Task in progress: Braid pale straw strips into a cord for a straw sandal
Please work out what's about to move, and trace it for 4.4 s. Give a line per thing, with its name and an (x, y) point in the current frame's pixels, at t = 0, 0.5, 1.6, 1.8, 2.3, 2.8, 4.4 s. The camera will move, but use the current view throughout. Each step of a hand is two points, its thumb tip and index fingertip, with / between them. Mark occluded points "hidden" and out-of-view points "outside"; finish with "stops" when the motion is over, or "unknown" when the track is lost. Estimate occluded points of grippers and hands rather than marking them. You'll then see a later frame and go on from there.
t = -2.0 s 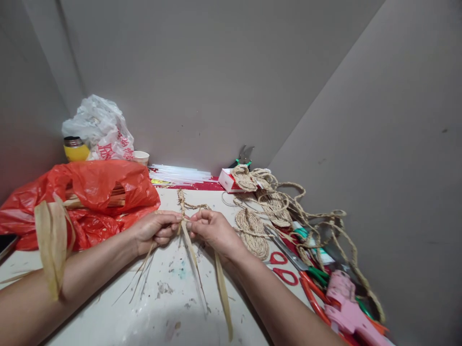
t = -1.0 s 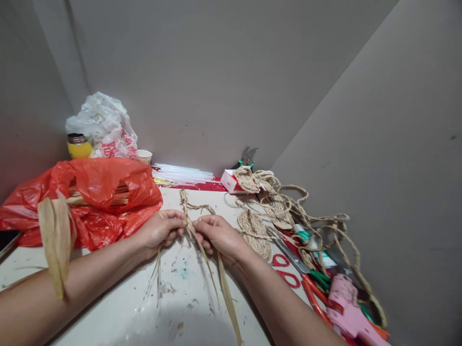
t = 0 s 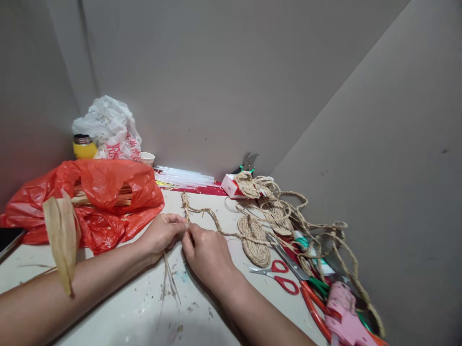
left hand: (191, 226)/(187, 228) (189, 226)/(186, 226) (186, 232)/(191, 230) (189, 239)/(192, 233) (186, 227)/(187, 232) (189, 240)/(189, 240) (191, 229)/(186, 238)
right hand: (186, 235)/(185, 237) (187, 219)/(188, 233) (188, 230)/(191, 238) (186, 230)/(197, 240) (187, 234)/(199, 239) (187, 232)/(196, 241) (191, 238)/(200, 243)

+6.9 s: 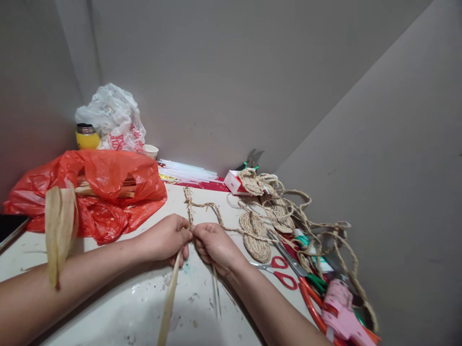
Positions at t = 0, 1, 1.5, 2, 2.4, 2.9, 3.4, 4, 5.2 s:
left hand: (197, 237)/(193, 246) (186, 219)/(187, 223) (192, 228)/(185, 237) (193, 232)/(189, 233) (190, 228)/(188, 234) (195, 230)/(191, 237) (192, 231)/(188, 237) stops

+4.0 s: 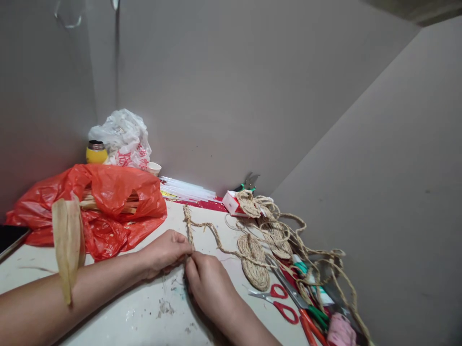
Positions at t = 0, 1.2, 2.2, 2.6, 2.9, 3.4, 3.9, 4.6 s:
bunch of wide pale straw strips: (67, 243) (67, 243) (37, 267) (33, 271) (50, 242) stops
single pale straw strip: hidden hidden (62, 273) (65, 238) (115, 342) (147, 304) (140, 310) (135, 308)
left hand: (192, 251)/(185, 254) (189, 250)/(186, 257) (76, 203)/(52, 212) (84, 197)/(72, 204) (164, 249)/(151, 241) (196, 255)/(189, 250) (194, 251)/(187, 248) (189, 255)/(194, 258)

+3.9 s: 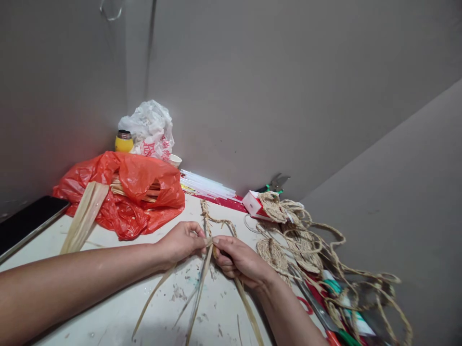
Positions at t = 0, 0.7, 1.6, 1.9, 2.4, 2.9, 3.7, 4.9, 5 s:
single pale straw strip: (157, 287) (152, 285) (152, 275) (157, 280) (181, 307) (213, 300) (220, 304) (229, 306) (229, 306)
left hand: (212, 243)/(204, 239) (206, 246)/(210, 250) (200, 245)/(202, 249) (207, 246)/(207, 252) (203, 260)/(205, 248) (203, 237)/(203, 234) (205, 247)/(203, 256) (202, 245)/(200, 255) (202, 243)/(198, 253)
right hand: (212, 239)/(219, 253) (212, 239)/(218, 253) (203, 242)/(208, 257) (204, 243)/(206, 261) (203, 243)/(213, 260) (206, 244)/(218, 253) (205, 245)/(208, 257) stops

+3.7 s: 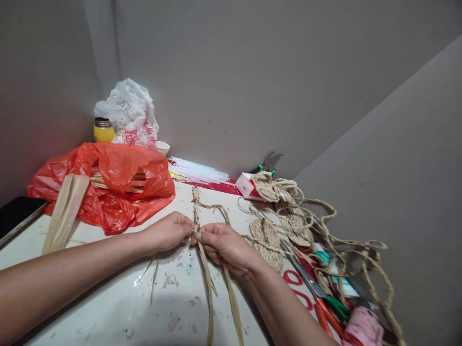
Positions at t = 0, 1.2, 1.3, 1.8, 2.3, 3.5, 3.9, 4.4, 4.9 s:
single pale straw strip: (209, 288) (218, 289) (218, 289) (215, 292) (223, 305) hidden hidden hidden hidden
left hand: (194, 234)/(192, 244) (191, 232)/(189, 243) (191, 231)/(187, 241) (193, 231)/(187, 234) (197, 235)/(192, 246) (199, 230)/(192, 238) (201, 234)/(193, 245) (190, 241)/(185, 248) (180, 293)/(190, 287)
right hand: (193, 233)/(198, 244) (193, 234)/(199, 245) (194, 235)/(199, 244) (197, 238)/(207, 246) (198, 239)/(203, 250) (197, 222)/(199, 240) (195, 228)/(206, 246) (193, 234)/(200, 249) (189, 234)/(194, 245)

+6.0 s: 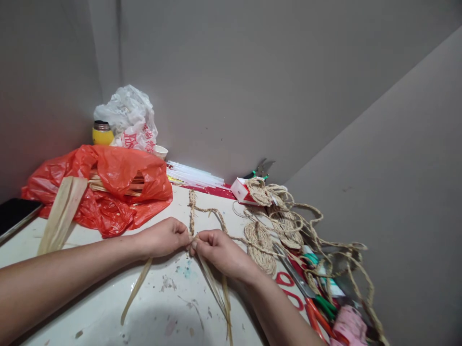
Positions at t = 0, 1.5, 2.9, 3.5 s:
left hand: (195, 240)/(189, 251) (198, 244)/(195, 251) (191, 228)/(190, 226) (195, 243)/(192, 257)
right hand: (193, 246)/(193, 257) (192, 234)/(198, 257) (195, 242)/(196, 250) (190, 247)/(191, 260)

